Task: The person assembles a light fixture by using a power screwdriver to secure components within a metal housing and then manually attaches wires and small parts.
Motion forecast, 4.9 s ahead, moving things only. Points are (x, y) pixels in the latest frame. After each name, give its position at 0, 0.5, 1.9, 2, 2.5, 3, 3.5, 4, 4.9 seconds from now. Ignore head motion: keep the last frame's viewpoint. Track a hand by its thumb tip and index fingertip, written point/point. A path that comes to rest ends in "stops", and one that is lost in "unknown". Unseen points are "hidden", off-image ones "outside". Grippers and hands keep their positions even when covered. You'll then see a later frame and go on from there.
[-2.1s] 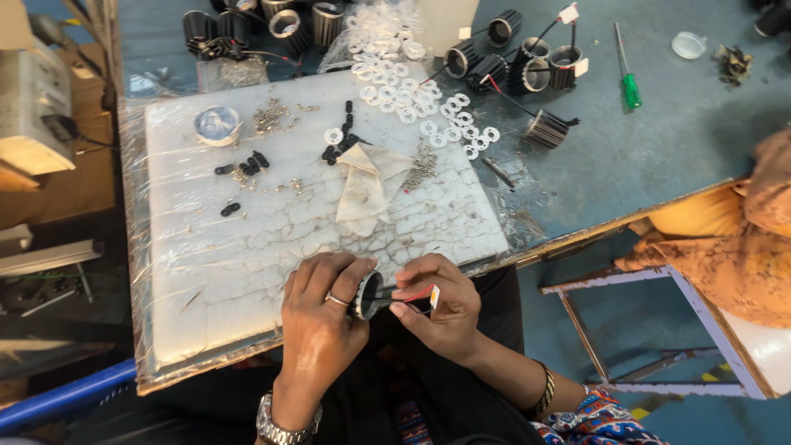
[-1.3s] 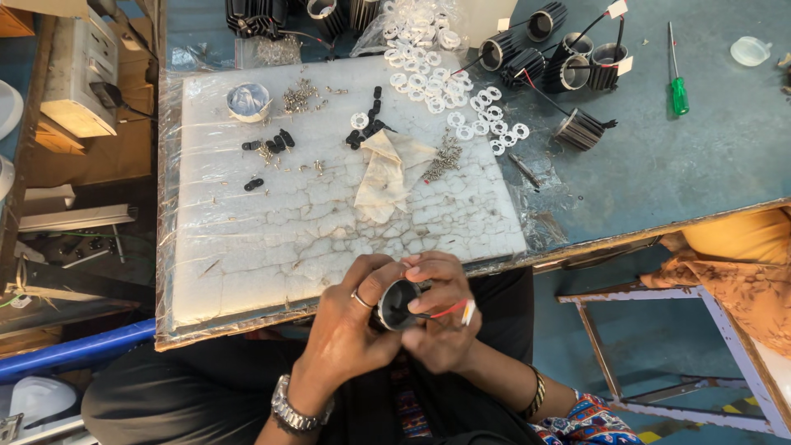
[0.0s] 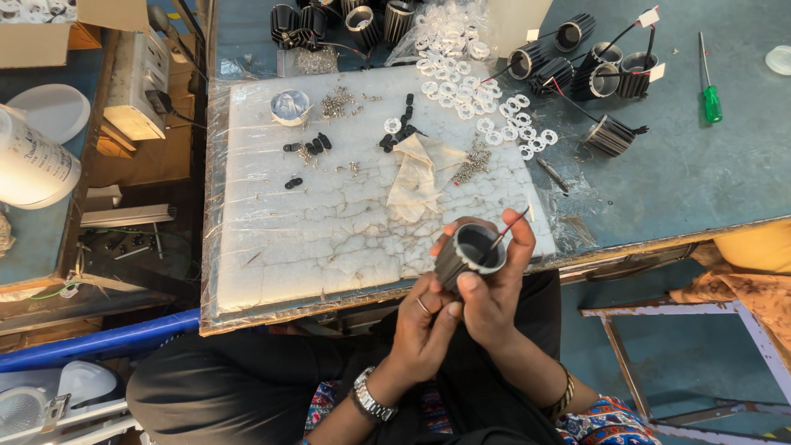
black finned metal housing with wired LED chip: (470, 255) (476, 247) (466, 277) (464, 278) (441, 297) (392, 265) (401, 260) stops
left hand: (456, 306)/(460, 308) (451, 293)/(453, 279) (447, 291)/(438, 297) (445, 289)/(438, 297) (421, 325)/(428, 263) (421, 296)/(382, 239) (432, 289)/(389, 228) (439, 287)/(412, 237) (439, 278)/(394, 223)
right hand: (464, 274)/(507, 211) (447, 269)/(491, 203) (456, 309)/(459, 246) (451, 310)/(453, 251) (465, 336)/(392, 262) (449, 272)/(430, 232) (435, 257)/(430, 249) (436, 255)/(432, 250) (408, 245)/(409, 224)

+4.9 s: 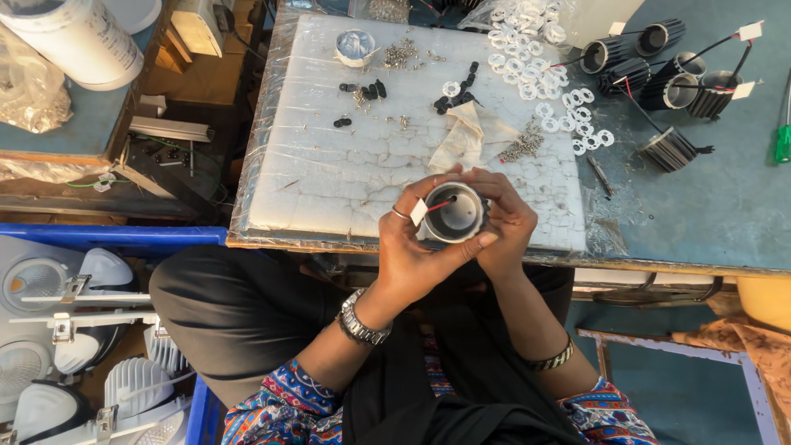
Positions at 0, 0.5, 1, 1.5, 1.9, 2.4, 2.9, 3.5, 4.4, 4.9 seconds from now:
black finned metal housing with wired LED chip: (452, 213) (447, 210) (453, 216) (452, 212) (463, 223) (462, 222) (456, 210) (461, 199) (446, 178) (441, 188)
left hand: (487, 240)/(453, 177) (478, 241)/(452, 182) (486, 243)/(449, 190) (484, 238)/(443, 192) (495, 246)/(459, 200) (493, 249)/(459, 214) (475, 242)/(454, 185) (476, 236)/(467, 169) (455, 195)/(448, 148) (437, 209)/(437, 159)
right hand: (457, 206)/(461, 186) (466, 220)/(461, 196) (464, 219)/(480, 217) (466, 211)/(471, 216) (472, 222)/(469, 210) (473, 224)/(473, 202) (542, 190)/(537, 166) (482, 190)/(488, 170) (459, 180)/(456, 151) (442, 197)/(441, 174)

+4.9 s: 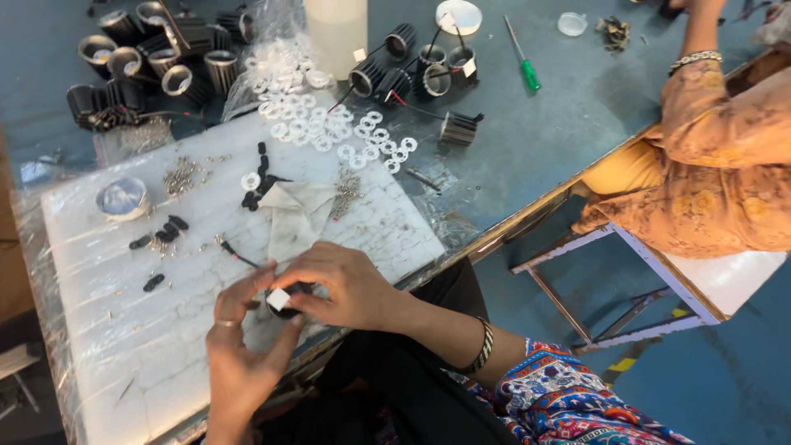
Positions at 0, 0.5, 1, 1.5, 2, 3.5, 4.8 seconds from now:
black finned metal housing with wired LED chip: (287, 299) (290, 303) (289, 297) (286, 305) hidden (272, 304) (273, 302)
white plastic LED holder ring: (251, 182) (251, 182) (251, 182) (251, 182) (251, 182) (251, 182) (262, 229)
left hand: (296, 320)/(266, 277) (284, 309)/(281, 290) (296, 313)/(294, 308) (284, 315)/(287, 305) (290, 315)/(299, 306) (264, 313)/(259, 308) (265, 299)/(253, 295)
right hand: (293, 307)/(279, 289) (304, 307)/(286, 286) (299, 304)/(286, 285) (288, 289)/(277, 286) (297, 293)/(286, 290) (296, 247)/(301, 249) (259, 221)/(254, 221)

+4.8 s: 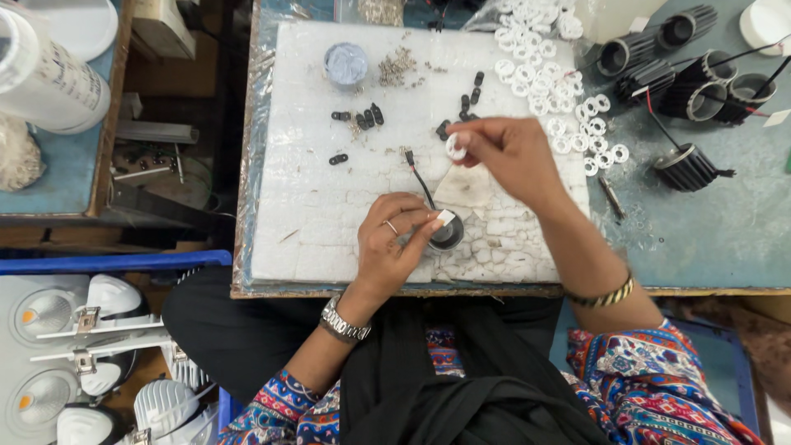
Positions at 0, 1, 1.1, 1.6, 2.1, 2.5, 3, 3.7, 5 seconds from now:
white plastic LED holder ring: (456, 146) (442, 217) (442, 217) (442, 219) (440, 219) (438, 215) (440, 219) (445, 216) (469, 243)
left hand: (436, 222)/(430, 214) (439, 222)/(425, 217) (437, 221)/(427, 212) (437, 222)/(435, 216) (439, 222)/(438, 218) (432, 214)/(434, 219) (434, 220)/(435, 223) (441, 229)/(437, 219) (453, 252)/(449, 241)
right hand: (459, 136)/(451, 133) (450, 208)/(445, 202) (450, 209)/(445, 203) (449, 221)/(445, 206) (447, 220)/(444, 206) (450, 226)/(438, 202) (446, 228)/(439, 205) (446, 216)/(442, 207) (473, 259)/(461, 254)

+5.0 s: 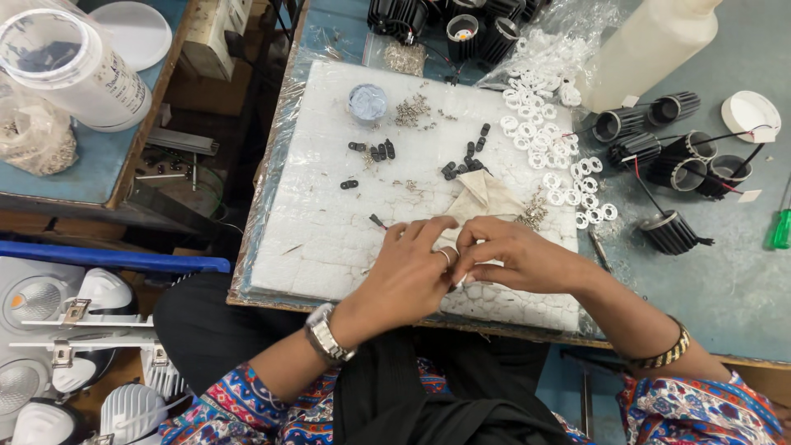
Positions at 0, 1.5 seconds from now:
black finned metal housing with wired LED chip: (445, 262) (428, 262)
white plastic LED holder ring: (463, 279) (450, 288)
left hand: (449, 280)/(447, 270) (435, 291)/(439, 282)

